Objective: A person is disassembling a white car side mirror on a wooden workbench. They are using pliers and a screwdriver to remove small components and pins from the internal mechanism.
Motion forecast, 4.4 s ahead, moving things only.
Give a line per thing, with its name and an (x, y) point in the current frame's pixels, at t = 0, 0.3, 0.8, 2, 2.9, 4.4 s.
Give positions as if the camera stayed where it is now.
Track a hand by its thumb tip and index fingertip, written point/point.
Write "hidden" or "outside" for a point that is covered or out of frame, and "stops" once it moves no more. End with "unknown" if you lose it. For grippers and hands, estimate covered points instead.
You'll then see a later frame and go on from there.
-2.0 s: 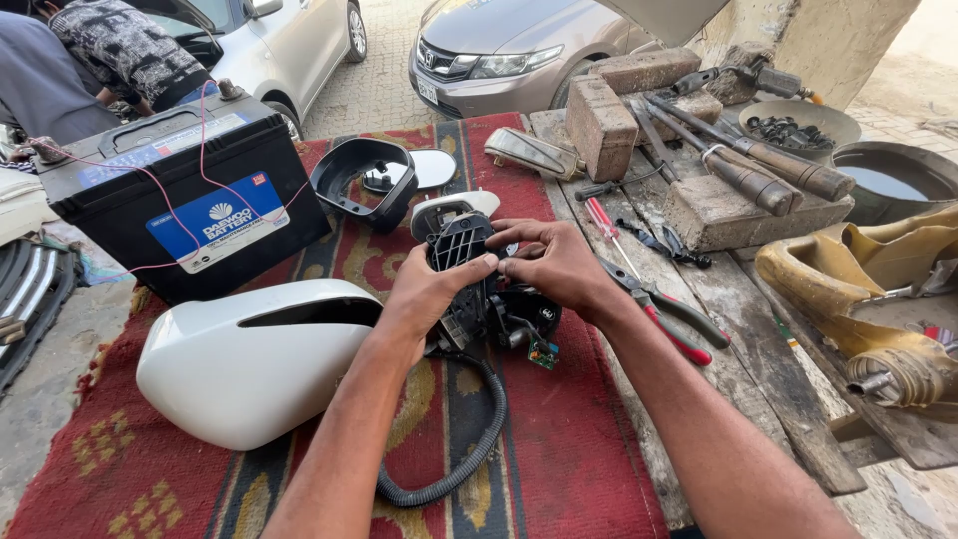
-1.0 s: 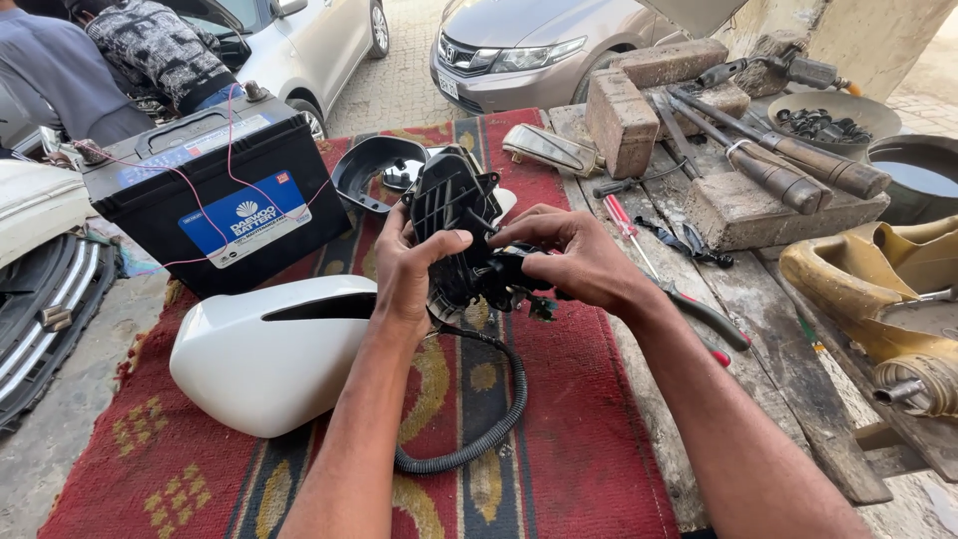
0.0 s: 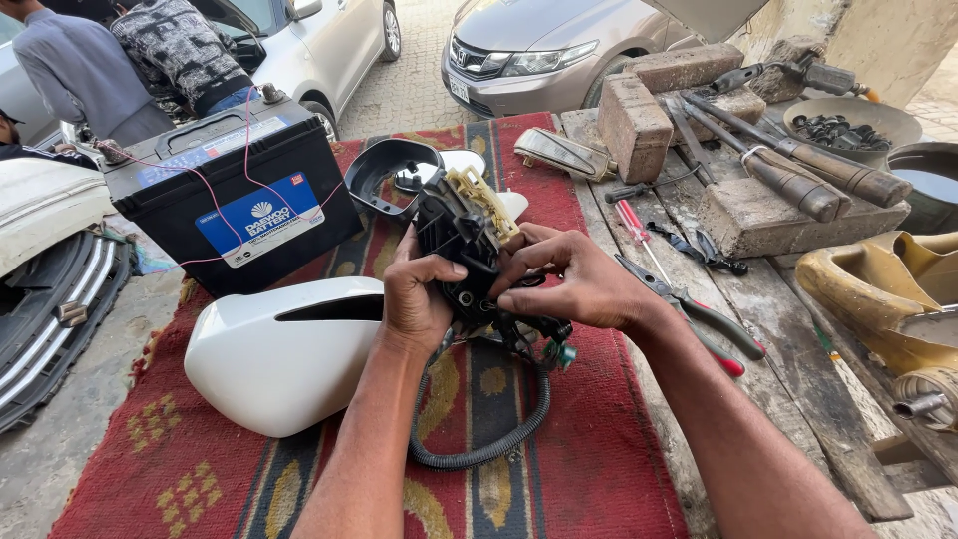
red and black handled needle-nose pliers: (686, 308) (686, 308) (686, 308) (665, 292) (621, 276) (666, 232)
left hand: (462, 280)/(456, 221) (445, 266)/(439, 223) (456, 266)/(451, 224) (455, 274)/(452, 229) (453, 282)/(451, 230) (447, 264)/(442, 226)
right hand: (500, 305)/(489, 294) (570, 204)/(559, 199) (568, 264)/(565, 256) (636, 286)/(619, 263) (630, 286)/(604, 279) (647, 271)/(608, 239)

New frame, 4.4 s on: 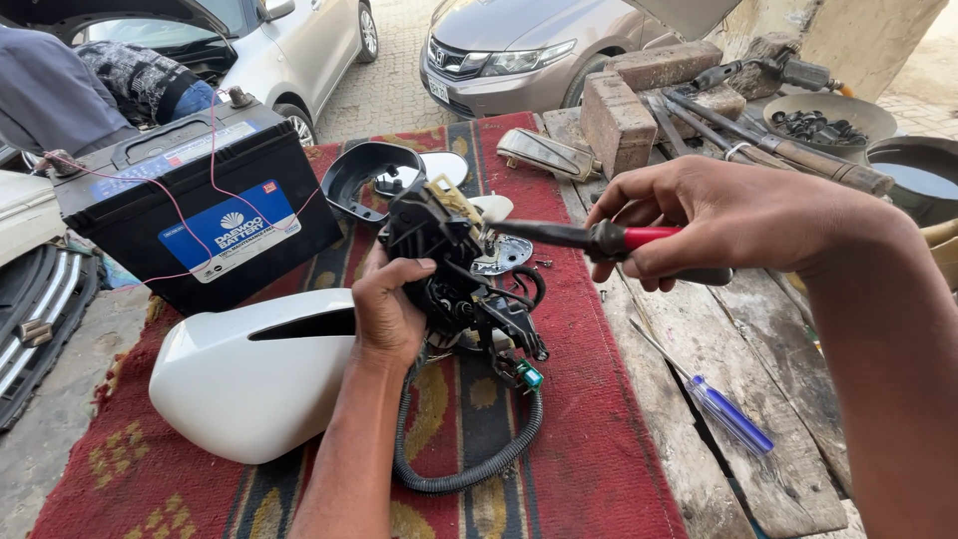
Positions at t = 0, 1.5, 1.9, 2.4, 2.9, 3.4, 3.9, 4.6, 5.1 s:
black side mirror mechanism with cable: (452, 264) (460, 279) (460, 281) (462, 279) (461, 277) (455, 273) (458, 271) (454, 280) (464, 279)
red and black handled needle-nose pliers: (621, 243) (512, 325) (515, 336) (522, 338) (520, 334) (512, 330) (515, 334) (501, 324) (514, 331)
left hand: (426, 269)/(420, 230) (421, 242)/(446, 210) (421, 244)/(442, 208) (426, 242)/(442, 211) (423, 241)/(442, 206) (417, 236)/(442, 204) (420, 237)/(446, 207) (417, 244)/(450, 217) (425, 241)/(451, 207)
right hand: (624, 271)/(585, 240) (548, 368)/(554, 372) (543, 358)/(562, 366) (541, 358)/(571, 363) (546, 358)/(567, 359) (539, 353)/(555, 354) (541, 354)/(560, 352) (545, 370)/(548, 364) (562, 356)/(569, 357)

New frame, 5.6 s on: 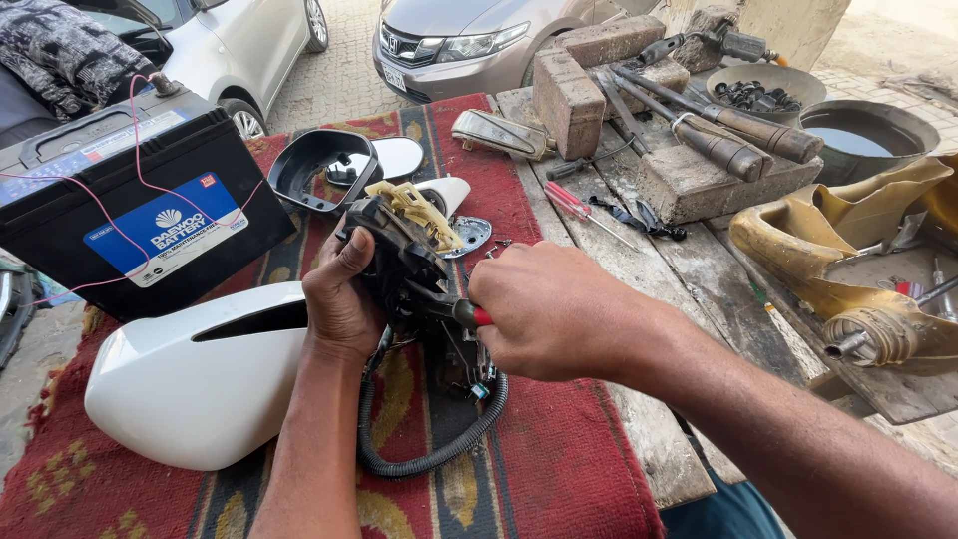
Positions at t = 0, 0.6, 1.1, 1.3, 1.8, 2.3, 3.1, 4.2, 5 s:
red and black handled needle-nose pliers: (473, 314) (472, 325) (458, 321) (455, 319) (466, 321) (469, 315) (461, 317) (444, 313) (471, 320)
right hand: (503, 329)/(518, 320) (499, 338)/(514, 352) (499, 335)/(506, 350) (496, 337)/(505, 348) (494, 335)/(509, 347) (493, 328)/(496, 329) (503, 330)/(507, 342) (493, 345)/(491, 347) (496, 335)/(512, 345)

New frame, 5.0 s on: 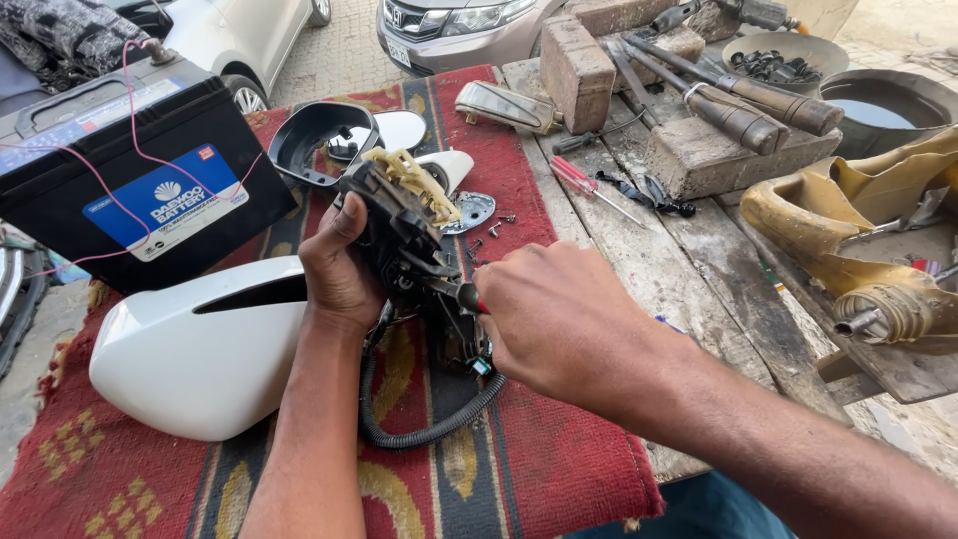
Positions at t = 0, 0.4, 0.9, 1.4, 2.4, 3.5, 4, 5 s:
black side mirror mechanism with cable: (409, 235) (409, 236) (418, 243) (416, 244) (414, 247) (425, 246) stops
red and black handled needle-nose pliers: (474, 298) (469, 298) (448, 290) (470, 297) hidden (494, 287) stops
left hand: (364, 190)/(391, 177) (361, 189)/(388, 179) (377, 194)/(400, 194) (369, 205)/(400, 185) (373, 205)/(403, 181) (386, 195)/(404, 198) (390, 192)/(405, 194) (383, 188)/(400, 183)
right hand: (500, 313)/(517, 323) (514, 314)/(514, 321) (503, 319)/(504, 325) (517, 316)/(521, 315) (483, 331)/(485, 341) (507, 304)/(523, 311) (506, 310)/(516, 321) (516, 304)/(515, 320)

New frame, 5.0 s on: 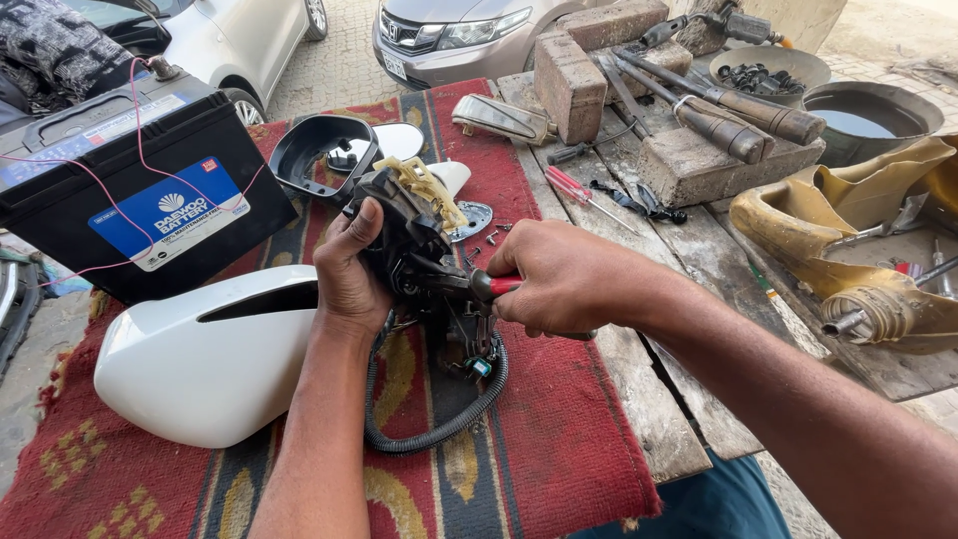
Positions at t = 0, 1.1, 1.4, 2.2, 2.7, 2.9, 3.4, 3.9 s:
red and black handled needle-nose pliers: (491, 286) (481, 303) (466, 308) (459, 313) (453, 314) (450, 315) stops
left hand: (382, 196)/(398, 191) (379, 203)/(402, 195) (377, 199)/(401, 193) (368, 209)/(395, 193) stops
right hand: (511, 307)/(511, 323) (499, 317)/(519, 323) (507, 334)/(508, 341) (492, 361)/(497, 339) (491, 363)/(491, 340) (483, 370)/(485, 328) (483, 359)/(477, 330) (479, 367)/(479, 332)

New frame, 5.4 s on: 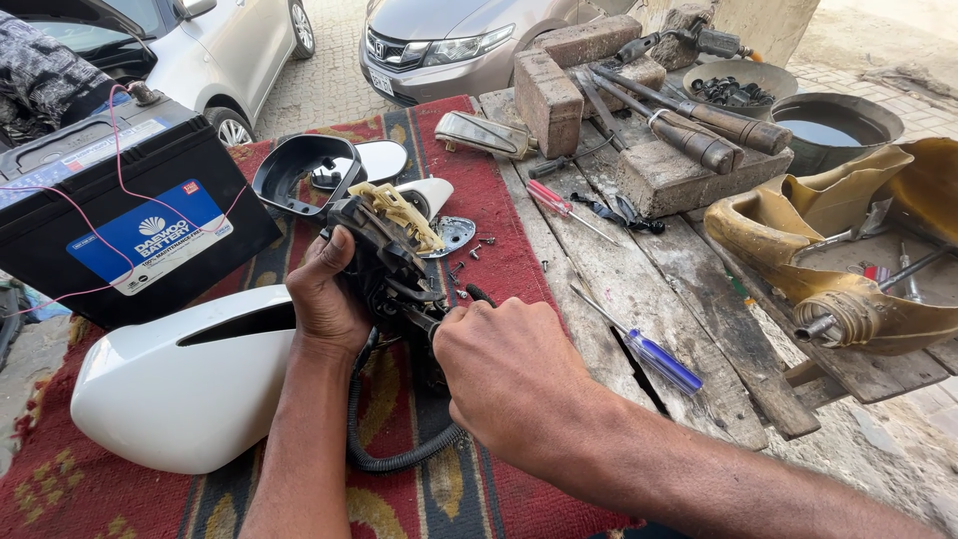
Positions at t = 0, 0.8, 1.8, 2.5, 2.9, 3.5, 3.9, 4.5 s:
red and black handled needle-nose pliers: (433, 329) (434, 332) (443, 332) (431, 328) (431, 333) (436, 331) (446, 322) (462, 319)
left hand: (345, 231)/(377, 206) (345, 230)/(376, 207) (342, 229)/(376, 206) (343, 227)/(377, 205) (335, 224)/(375, 205) (343, 223)/(380, 209) (354, 213)/(379, 212) (356, 215)/(380, 212)
right hand: (471, 385)/(470, 350) (482, 368)/(468, 319) (477, 386)/(481, 349) (483, 365)/(466, 360) (481, 354)/(468, 358) (480, 355)/(477, 351) (494, 348)/(487, 343) (475, 334)/(493, 341)

